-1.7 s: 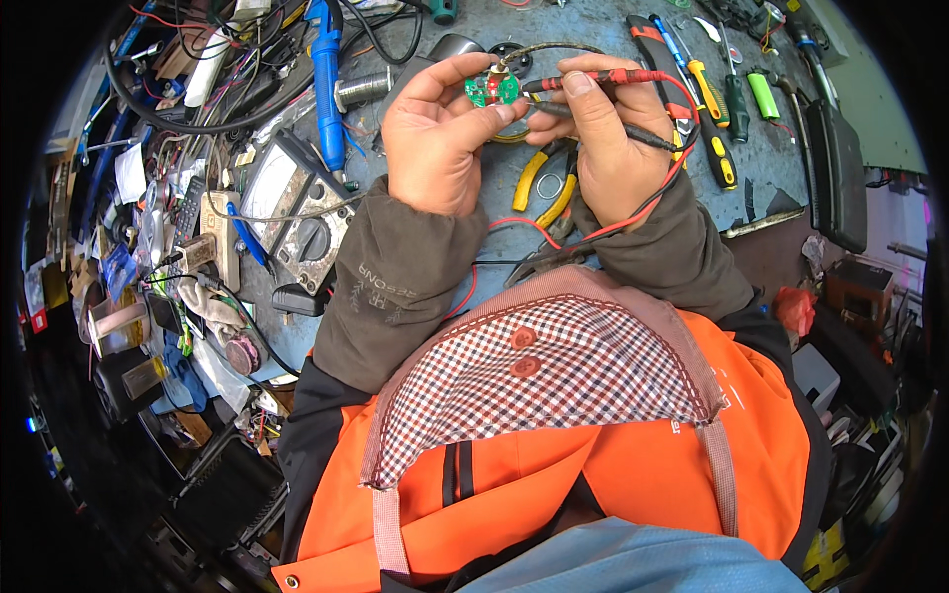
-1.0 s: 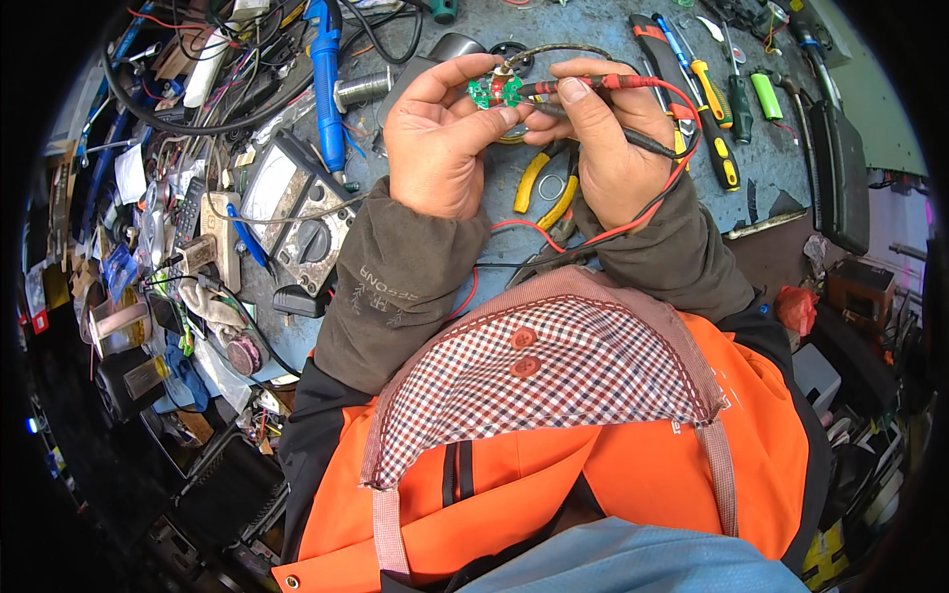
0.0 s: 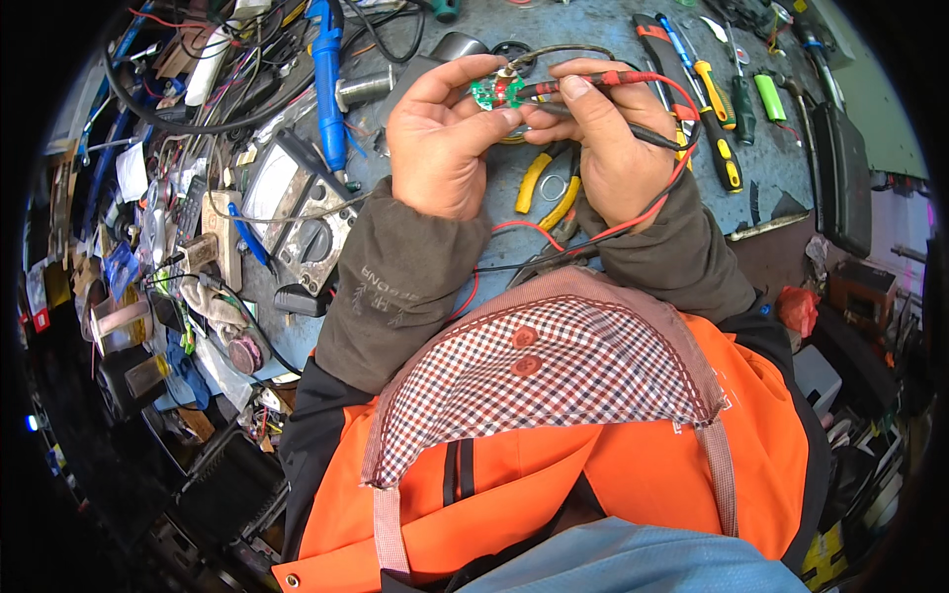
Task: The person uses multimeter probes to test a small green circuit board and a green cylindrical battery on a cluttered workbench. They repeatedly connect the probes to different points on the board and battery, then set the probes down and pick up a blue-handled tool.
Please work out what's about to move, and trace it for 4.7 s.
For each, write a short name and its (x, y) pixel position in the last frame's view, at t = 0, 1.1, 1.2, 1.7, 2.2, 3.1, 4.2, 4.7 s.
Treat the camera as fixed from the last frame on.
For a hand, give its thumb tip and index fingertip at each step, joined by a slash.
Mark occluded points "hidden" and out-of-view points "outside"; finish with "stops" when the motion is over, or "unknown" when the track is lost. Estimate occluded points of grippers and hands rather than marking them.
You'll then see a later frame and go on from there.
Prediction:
small green circuit board: (497, 90) (517, 89) (516, 89) (508, 91) (506, 92) (498, 89) stops
left hand: (513, 113)/(497, 58) (534, 111)/(516, 61) (534, 111)/(515, 61) (525, 115)/(512, 62) (521, 114)/(503, 63) (513, 112)/(490, 60) (508, 108)/(485, 58) (505, 107)/(485, 58)
right hand: (580, 84)/(553, 74) (600, 80)/(573, 65) (600, 79)/(573, 65) (590, 82)/(563, 71) (590, 85)/(563, 73) (584, 94)/(562, 77) (569, 105)/(552, 86) (567, 104)/(550, 87)

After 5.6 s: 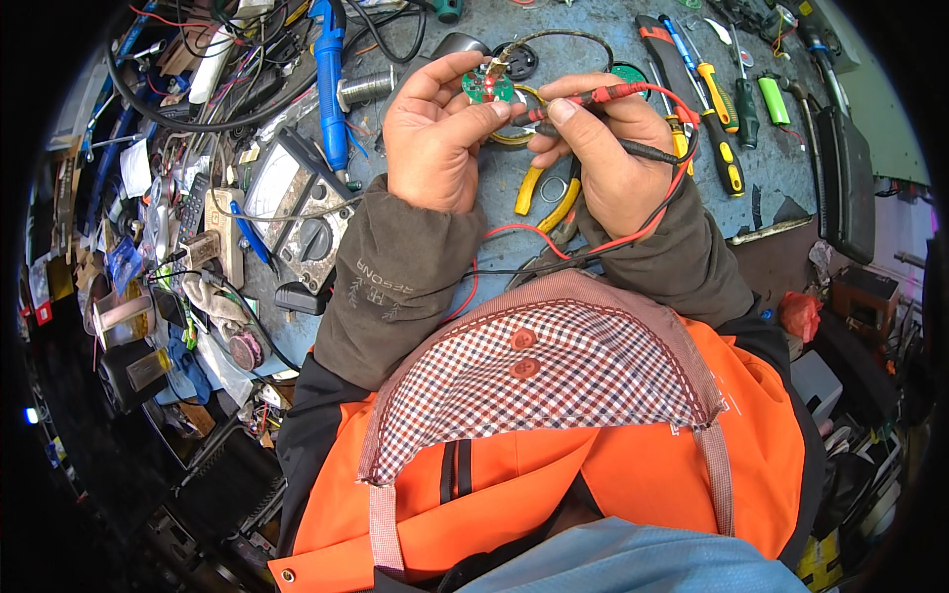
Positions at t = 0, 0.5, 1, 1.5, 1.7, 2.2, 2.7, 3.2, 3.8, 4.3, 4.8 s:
small green circuit board: (488, 86) (486, 86) (466, 73) stops
red and black multimeter probes: (593, 116) (593, 118) (572, 149) (527, 200) stops
left hand: (500, 108)/(477, 59) (499, 108)/(474, 59) (477, 91)/(452, 47) (475, 92)/(451, 50) (476, 93)/(453, 51) (475, 94)/(452, 52) (478, 94)/(454, 51) stops
right hand: (558, 111)/(544, 90) (557, 113)/(544, 93) (537, 155)/(525, 141) (508, 215)/(500, 199) stops

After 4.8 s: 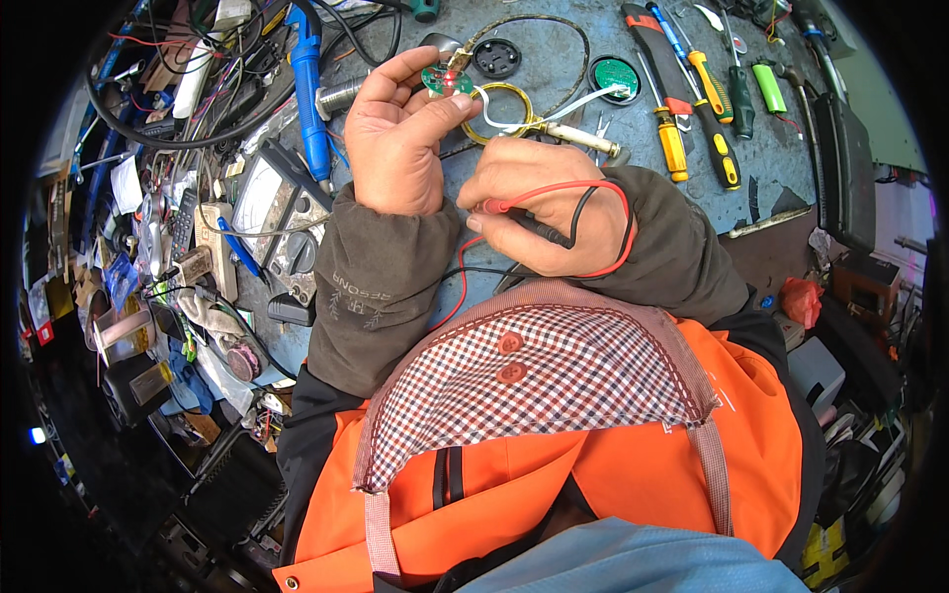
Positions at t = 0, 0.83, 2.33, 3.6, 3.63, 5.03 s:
small green circuit board: (447, 80) (448, 81) (504, 48) (533, 26) (536, 26) (612, 28)
red and black multimeter probes: (507, 211) hidden (642, 84) (680, 66) (680, 75) (680, 87)

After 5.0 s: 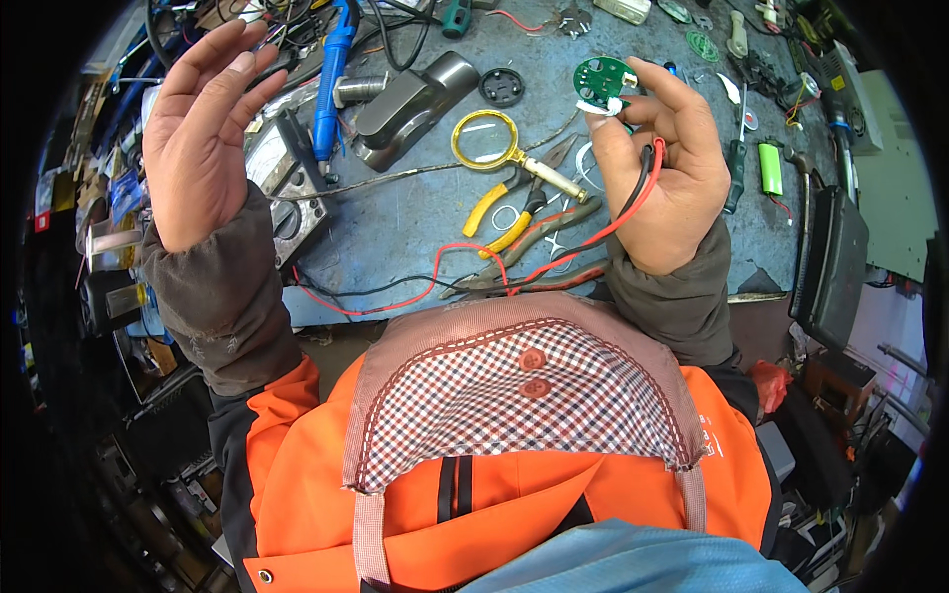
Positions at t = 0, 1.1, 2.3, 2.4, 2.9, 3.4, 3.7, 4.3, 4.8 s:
small green circuit board: (601, 82) (638, 97) (460, 131) (449, 131) hidden hidden hidden (441, 128) (441, 128)
red and black multimeter probes: (652, 148) (688, 176) (580, 196) (568, 194) (532, 199) (531, 186) (524, 183) (582, 165) (468, 127)
green battery pack: (771, 168) (771, 168) (771, 168) (771, 168) (774, 187) (786, 152) (794, 120) (317, 142) (422, 208)
left hand: (238, 64)/(246, 26) (142, 253)/(138, 231) (593, 17)/(607, 6) (642, 26)/(660, 19) (754, 176)/(772, 192) (763, 166)/(783, 176) (821, 75)/(829, 72) (271, 65)/(275, 35) (409, 139)/(410, 121)
right hand: (598, 126)/(626, 67) (618, 135)/(654, 79) (573, 180)/(585, 117) (565, 184)/(576, 119) (548, 202)/(547, 138) (549, 195)/(554, 155) (544, 198)/(554, 162) (563, 164)/(559, 136) (480, 137)/(473, 116)

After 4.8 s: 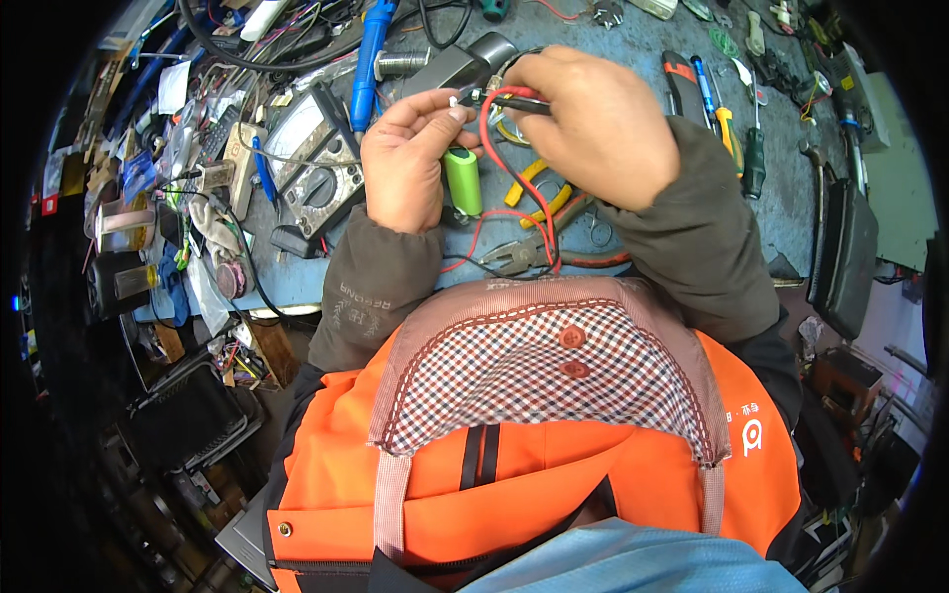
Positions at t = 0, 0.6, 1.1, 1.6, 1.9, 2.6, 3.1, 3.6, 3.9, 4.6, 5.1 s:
small green circuit board: (472, 98) (473, 101) (474, 104) (472, 104) (474, 104) (476, 113) (477, 116) (484, 117) (486, 118) (491, 120) (495, 128)
red and black multimeter probes: (519, 99) (512, 83) (505, 103) (500, 114) (499, 117) (505, 115) (548, 114) (585, 79) (571, 85) (580, 91) (575, 101)
green battery pack: (463, 181) (474, 181) (476, 185) (475, 186) (475, 186) (476, 179) (473, 177) (478, 176) stops
left hand: (454, 110)/(455, 94) (462, 113)/(462, 100) (472, 118)/(464, 108) (467, 118)/(463, 110) (468, 117)/(466, 111) (471, 125)/(468, 112) (473, 123)/(462, 95) (480, 135)/(459, 89) (482, 138)/(462, 92) (484, 139)/(470, 106) (482, 139)/(466, 119)
right hand: (531, 109)/(524, 89) (502, 98)/(497, 79) (499, 113)/(486, 88) (504, 120)/(479, 90) (504, 124)/(478, 91) (507, 124)/(479, 100) (519, 113)/(501, 79) (625, 28)/(554, 39) (554, 82)/(531, 53) (560, 70)/(540, 70) (540, 103)/(515, 83)

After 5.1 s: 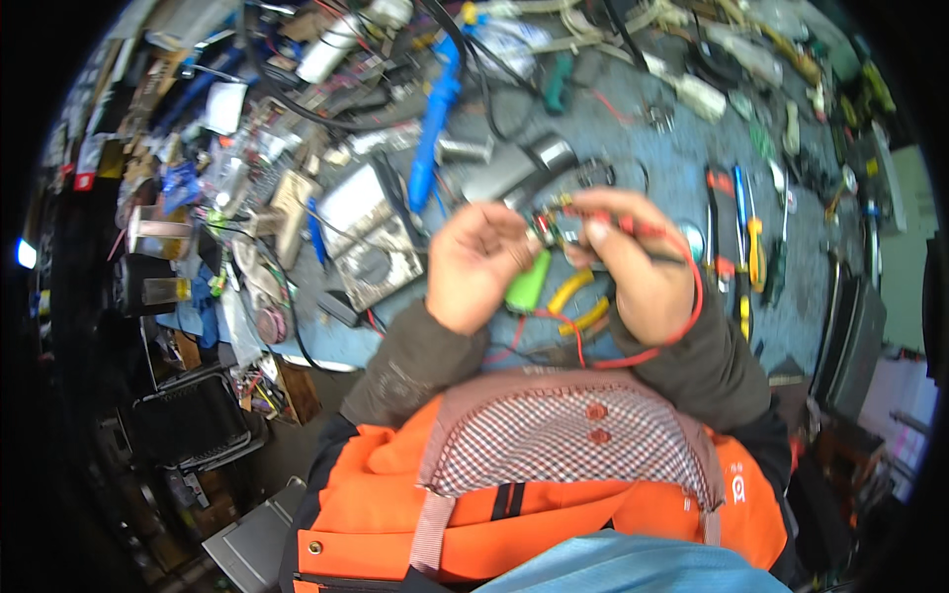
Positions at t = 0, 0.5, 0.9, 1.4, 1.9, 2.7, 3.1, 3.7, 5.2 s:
red and black multimeter probes: (626, 233) (624, 235) (624, 219) (601, 224) (600, 225) (598, 226) (597, 226) (596, 226) (623, 242)
left hand: (534, 245)/(521, 223) (538, 239)/(526, 222) (536, 240)/(523, 203) stops
right hand: (595, 231)/(574, 206) (605, 223)/(595, 216) (608, 201)/(592, 198) (589, 210)/(573, 206) (582, 214)/(567, 208) (581, 217)/(564, 209) (580, 217)/(566, 208) (581, 217)/(564, 209) (588, 246)/(589, 231)

